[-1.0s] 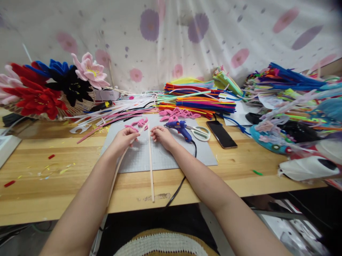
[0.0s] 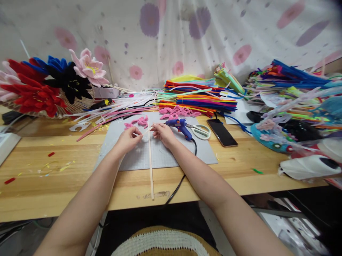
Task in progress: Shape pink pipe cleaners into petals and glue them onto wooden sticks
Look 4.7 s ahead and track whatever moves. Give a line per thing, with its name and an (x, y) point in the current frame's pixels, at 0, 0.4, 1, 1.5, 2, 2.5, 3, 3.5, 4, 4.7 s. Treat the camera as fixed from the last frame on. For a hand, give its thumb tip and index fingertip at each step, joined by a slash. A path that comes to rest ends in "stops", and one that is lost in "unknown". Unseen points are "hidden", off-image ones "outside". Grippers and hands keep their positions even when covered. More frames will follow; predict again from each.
thin wooden stick: (124, 158) (125, 158) (126, 156) (120, 149) (110, 144) (103, 149) (102, 149) stops
left hand: (145, 136)/(141, 136) (147, 133)/(145, 135) (145, 133)/(143, 134) (142, 132)/(141, 134) (137, 133)/(139, 131) (135, 134)/(138, 133) (137, 135)/(139, 136) stops
right hand: (152, 123)/(153, 127) (152, 122)/(151, 127) (152, 127)/(151, 121) (153, 124)/(153, 123) (151, 125)/(151, 125) (147, 133)/(144, 129) (145, 134)/(143, 134) (146, 135)/(144, 138) (143, 138)/(142, 136) (142, 138)/(141, 137)

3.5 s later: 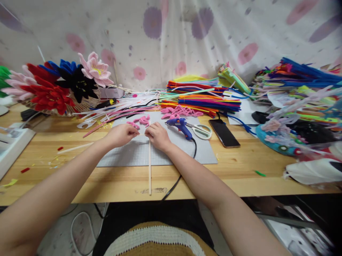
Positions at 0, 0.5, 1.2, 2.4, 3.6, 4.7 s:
thin wooden stick: (104, 142) (104, 142) (104, 143) (101, 147) (104, 146) (134, 148)
left hand: (137, 134)/(139, 136) (137, 135)/(139, 136) (137, 135)/(139, 136) (131, 136)/(131, 138) (127, 143)/(125, 148) (138, 131)/(139, 128)
right hand: (147, 133)/(145, 136) (144, 136)/(142, 134) (142, 136)/(142, 135) (146, 136)/(144, 133) (148, 133)/(146, 133) (175, 131)/(180, 129)

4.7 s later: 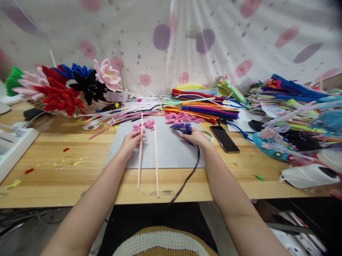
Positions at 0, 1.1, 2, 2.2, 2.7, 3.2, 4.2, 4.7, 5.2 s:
thin wooden stick: (141, 150) (137, 155) (133, 154) stops
blue hot glue gun: (183, 129) (167, 127) (166, 128) (165, 128) (163, 128) (163, 129) (163, 132) stops
left hand: (146, 134)/(146, 131) (150, 141)/(148, 138) (145, 138)/(144, 140) (146, 138)/(144, 139) (146, 138)/(144, 140) (147, 138)/(144, 140) (146, 139)/(145, 140) stops
right hand: (180, 135)/(183, 133) (163, 131)/(167, 136) (161, 132)/(164, 136) (160, 132)/(163, 135) (159, 132)/(162, 134) (159, 133)/(162, 135) (160, 137)/(163, 138) (160, 139)/(163, 139) (160, 141)/(165, 142)

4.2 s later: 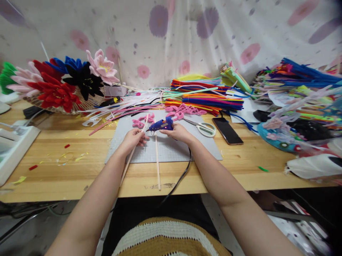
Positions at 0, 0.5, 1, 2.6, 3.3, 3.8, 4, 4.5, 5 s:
thin wooden stick: (134, 150) (134, 150) (133, 151) (135, 151) (140, 151) (140, 162) (140, 162) (144, 162) (144, 157)
blue hot glue gun: (163, 126) (162, 127) (163, 128) (185, 123) stops
left hand: (146, 134)/(145, 134) (146, 135)/(144, 134) (145, 136)/(145, 134) (147, 133)/(148, 133) (146, 130)/(145, 131) (145, 127)/(150, 128) (145, 129)/(149, 129) (147, 130)/(148, 130) (143, 124)/(149, 130)

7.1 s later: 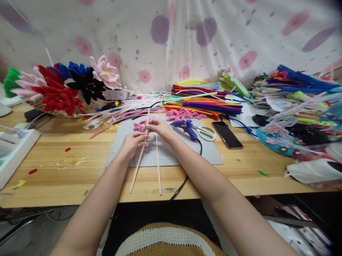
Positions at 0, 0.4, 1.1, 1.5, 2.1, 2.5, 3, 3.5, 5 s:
thin wooden stick: (142, 151) (141, 150) (143, 146) (147, 147) (146, 146) (147, 148) (146, 144) (147, 145) (143, 138)
left hand: (148, 135)/(147, 134) (149, 135)/(148, 134) (142, 127)/(141, 132) (152, 139)/(149, 139) (151, 138)/(149, 136) (150, 138)/(149, 135) (148, 134)/(146, 133) (152, 137)/(150, 136) (145, 132)/(142, 131)
right hand: (143, 126)/(145, 126) (142, 130)/(146, 127) (148, 128)/(149, 124) (149, 128)/(149, 124) (145, 131)/(149, 127) (150, 128)/(150, 123) (152, 131)/(152, 127) (147, 127)/(149, 126) (189, 136)/(191, 131)

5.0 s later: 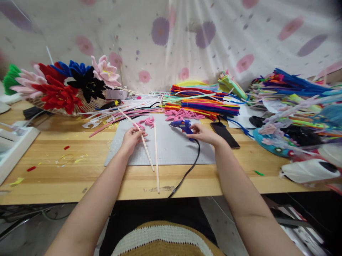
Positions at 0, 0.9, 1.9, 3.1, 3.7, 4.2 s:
thin wooden stick: (143, 137) (144, 139) (145, 139) (145, 139) (146, 139) (150, 139)
blue hot glue gun: (183, 126) (161, 125) (160, 125) (161, 126) (166, 118) (161, 121)
left hand: (144, 131)/(141, 130) (146, 133)/(143, 132) (148, 133)/(144, 132) (148, 133)/(144, 132) (149, 133)/(144, 132) (153, 134)/(148, 132)
right hand: (187, 136)/(189, 131) (157, 130)/(159, 130) (156, 131)/(157, 128) (158, 131)/(159, 129) (158, 127)/(161, 125) (153, 135)/(158, 126)

